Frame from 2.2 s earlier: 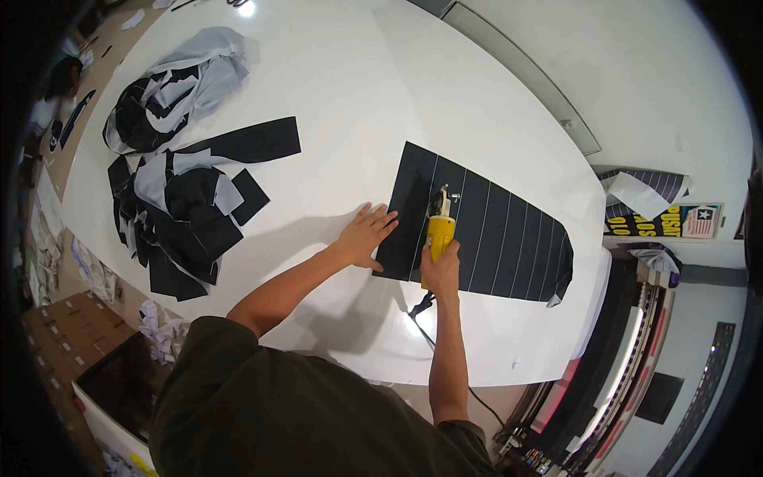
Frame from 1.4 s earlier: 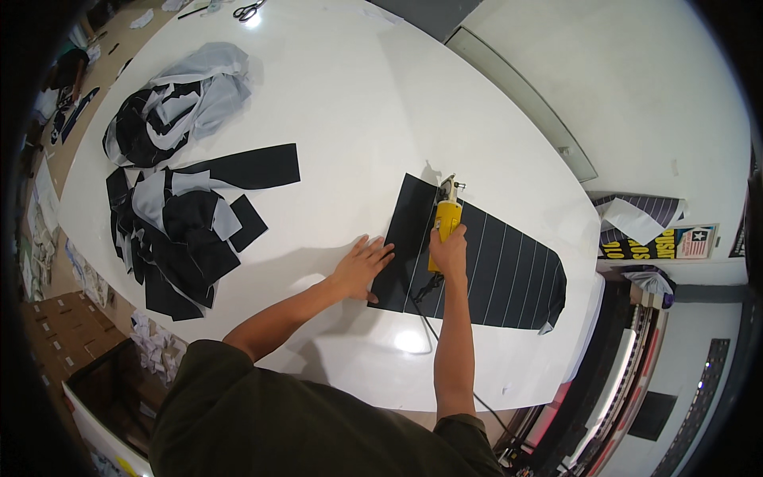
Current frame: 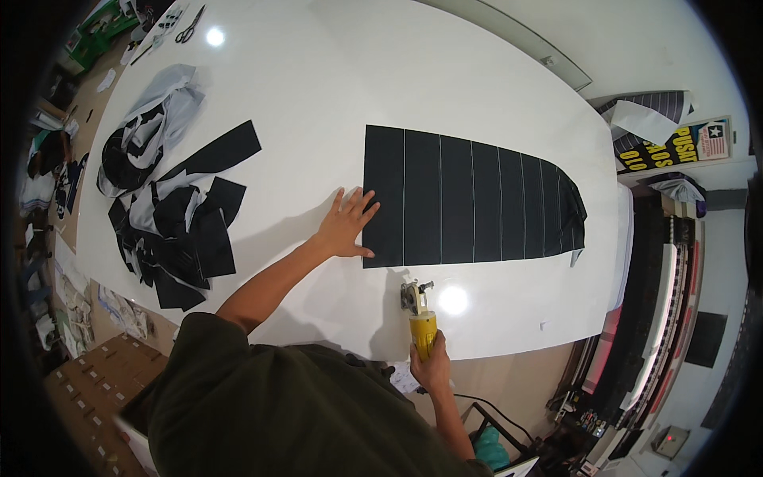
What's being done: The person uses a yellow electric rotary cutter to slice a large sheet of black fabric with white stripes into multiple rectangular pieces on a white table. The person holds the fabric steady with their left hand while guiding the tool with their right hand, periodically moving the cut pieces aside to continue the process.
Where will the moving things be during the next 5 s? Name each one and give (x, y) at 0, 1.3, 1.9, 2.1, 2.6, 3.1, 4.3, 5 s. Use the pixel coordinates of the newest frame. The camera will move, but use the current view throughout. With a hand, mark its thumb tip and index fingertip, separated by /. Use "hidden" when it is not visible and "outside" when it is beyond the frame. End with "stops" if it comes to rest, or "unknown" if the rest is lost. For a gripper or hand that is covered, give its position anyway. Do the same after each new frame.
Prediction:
yellow electric rotary cutter: (422, 324) (417, 269) (420, 217) (420, 201) (421, 165) (424, 142) (439, 322) (396, 304)
right hand: (414, 348)/(436, 332) (407, 294)/(429, 280) (411, 239)/(431, 232) (411, 223)/(432, 216) (411, 186)/(433, 179) (415, 158)/(437, 154) (428, 343)/(451, 331) (383, 329)/(408, 315)

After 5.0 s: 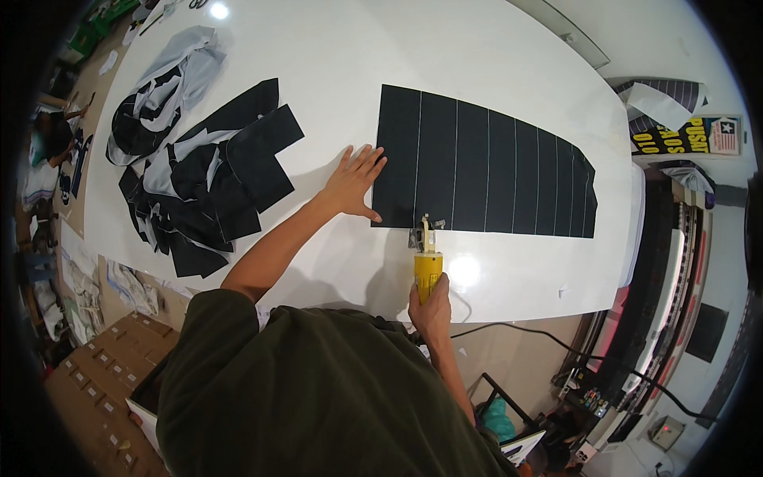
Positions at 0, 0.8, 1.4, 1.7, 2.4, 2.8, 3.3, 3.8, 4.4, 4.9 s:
yellow electric rotary cutter: (428, 264) (431, 232) (437, 190) (439, 169) (441, 130) (440, 121) (467, 130) (465, 282) (431, 280) (433, 266)
black fabric strip: (398, 156) (398, 156) (398, 156) (398, 156) (398, 156) (398, 156) (316, 157) (272, 160) stops
right hand: (415, 289)/(439, 275) (419, 255)/(439, 247) (426, 213)/(446, 208) (428, 190)/(448, 185) (430, 149)/(452, 145) (430, 138)/(452, 135) (457, 146)/(477, 145) (453, 302)/(477, 291) (419, 302)/(444, 289) (420, 289)/(445, 276)

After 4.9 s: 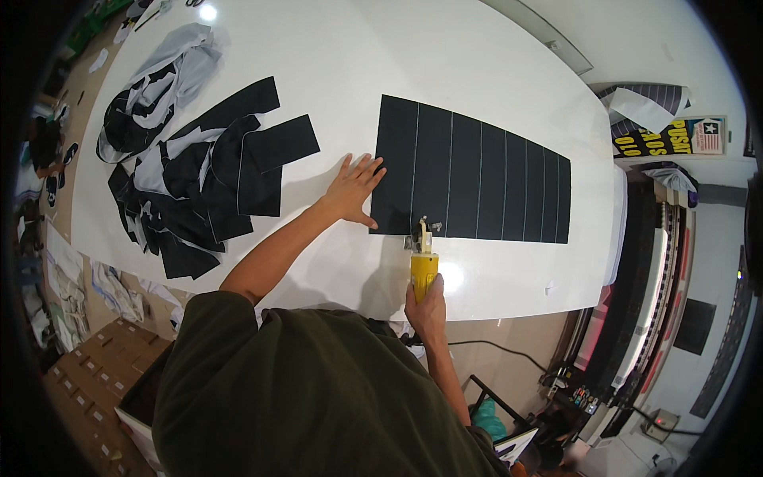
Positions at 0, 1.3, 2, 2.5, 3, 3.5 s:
yellow electric rotary cutter: (423, 265) (434, 174) (435, 136) (438, 117) (482, 209) (438, 295)
black fabric strip: (397, 165) (397, 165) (397, 165) (397, 165) (258, 140) (266, 162)
right hand: (411, 287)/(435, 275) (423, 194)/(443, 189) (425, 153)/(446, 150) (428, 132)/(449, 132) (472, 223)/(488, 218) (427, 316)/(450, 303)

